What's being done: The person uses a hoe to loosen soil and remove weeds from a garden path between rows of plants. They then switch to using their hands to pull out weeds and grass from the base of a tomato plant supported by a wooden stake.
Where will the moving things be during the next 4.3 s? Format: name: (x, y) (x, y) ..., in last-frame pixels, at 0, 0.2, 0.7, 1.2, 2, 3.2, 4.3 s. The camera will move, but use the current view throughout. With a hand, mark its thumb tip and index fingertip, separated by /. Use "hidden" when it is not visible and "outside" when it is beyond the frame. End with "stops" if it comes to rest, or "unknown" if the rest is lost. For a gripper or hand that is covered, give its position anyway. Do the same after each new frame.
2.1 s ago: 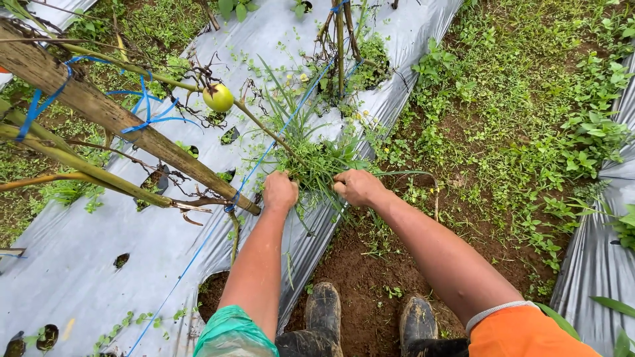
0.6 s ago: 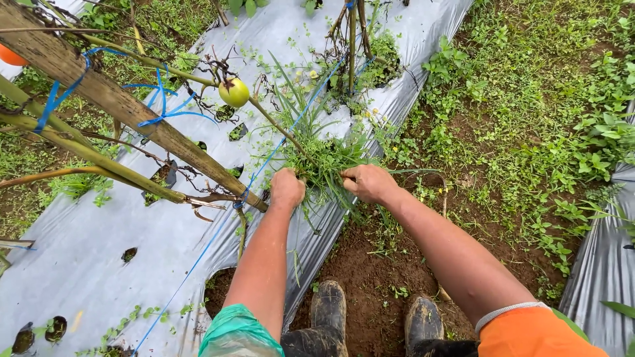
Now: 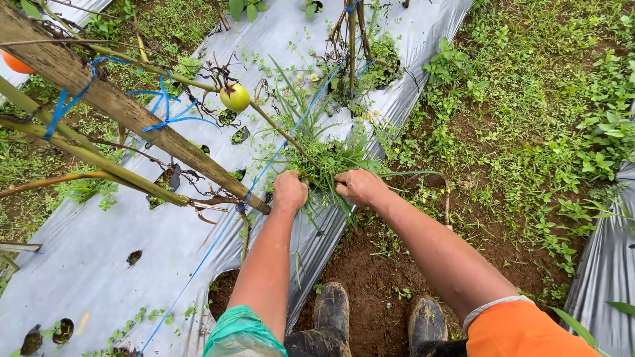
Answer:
clump of green grass and weeds: (325, 165) (327, 165) (327, 165) (326, 165) (325, 164) (335, 162) (340, 166)
short wooden stick: (344, 177) (344, 177) (345, 177) (350, 177) (340, 182) (363, 176) (375, 162)
left hand: (303, 187)/(302, 184) (304, 187)/(302, 187) (305, 185)/(294, 185) (306, 177)/(291, 181) (307, 172)/(294, 180) (341, 184)/(330, 184) (359, 196)/(350, 194)
right hand: (336, 188)/(336, 189) (338, 184)/(336, 184) (343, 184)/(341, 182) (352, 187)/(346, 182) (347, 186)/(344, 189) (370, 185)/(368, 181) (389, 172)/(386, 170)

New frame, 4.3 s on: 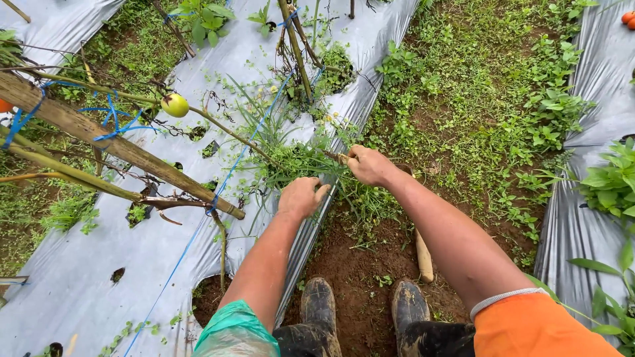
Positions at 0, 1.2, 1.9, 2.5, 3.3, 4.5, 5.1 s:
clump of green grass and weeds: (306, 165) (289, 163) (285, 165) (283, 165) (285, 164) (280, 165) (286, 163)
short wooden stick: (336, 157) (302, 161) hidden hidden hidden hidden hidden
left hand: (326, 190)/(320, 190) (276, 187)/(271, 186) (273, 182)/(269, 184) (268, 182)/(268, 187) (264, 181)/(265, 174) (260, 180)/(263, 182) (262, 173)/(254, 165)
right hand: (349, 163)/(348, 163) (309, 167)/(306, 165) (305, 167)/(299, 163) (297, 167)/(296, 168) (302, 168)/(300, 166) (295, 175)/(297, 177) (308, 157)/(302, 156)

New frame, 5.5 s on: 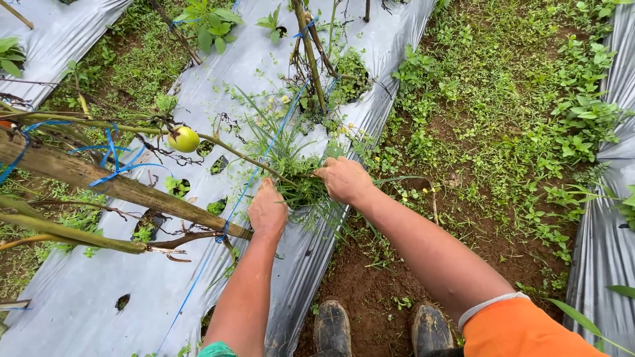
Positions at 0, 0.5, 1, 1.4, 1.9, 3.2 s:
right hand: (324, 175)/(318, 173) (325, 175)/(327, 177) (317, 174)/(315, 176) (320, 172)/(315, 174) (322, 173)/(323, 176) (313, 200)/(325, 183)

